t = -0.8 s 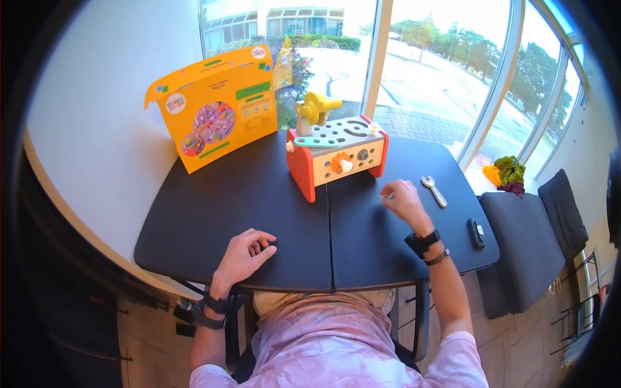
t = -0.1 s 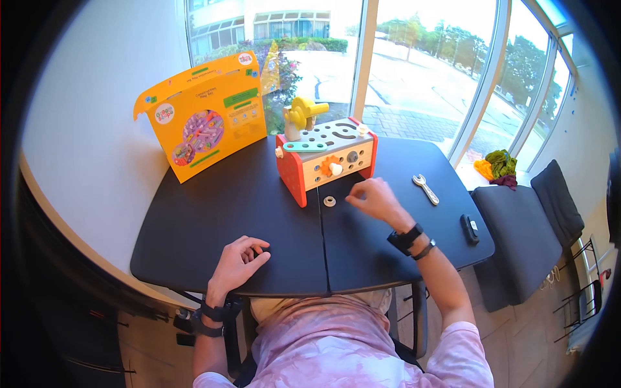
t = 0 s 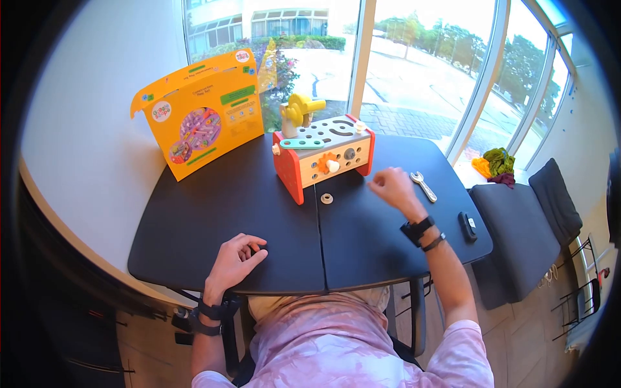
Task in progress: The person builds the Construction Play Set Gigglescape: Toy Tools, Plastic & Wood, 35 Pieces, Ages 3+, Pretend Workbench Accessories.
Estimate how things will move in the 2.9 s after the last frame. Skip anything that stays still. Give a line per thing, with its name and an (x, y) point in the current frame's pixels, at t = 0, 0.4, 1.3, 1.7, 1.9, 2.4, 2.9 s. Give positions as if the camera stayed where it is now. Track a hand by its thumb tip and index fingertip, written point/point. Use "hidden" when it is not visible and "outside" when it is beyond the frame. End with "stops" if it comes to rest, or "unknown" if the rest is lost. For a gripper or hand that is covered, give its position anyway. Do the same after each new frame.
gray toy wrench: (423, 186) (412, 176) (355, 186) (351, 182) stops
left hand: (265, 254)/(264, 244) (264, 255)/(264, 245) (266, 257)/(265, 246) (267, 256)/(265, 246) (270, 258)/(269, 241) (306, 225)/(296, 191) (309, 227)/(302, 195)
right hand: (371, 184)/(376, 184) (410, 179)/(413, 169) (369, 197)/(373, 186) (357, 190)/(364, 179) (368, 174)/(378, 169) (369, 160)/(373, 162) (364, 167)/(371, 164)

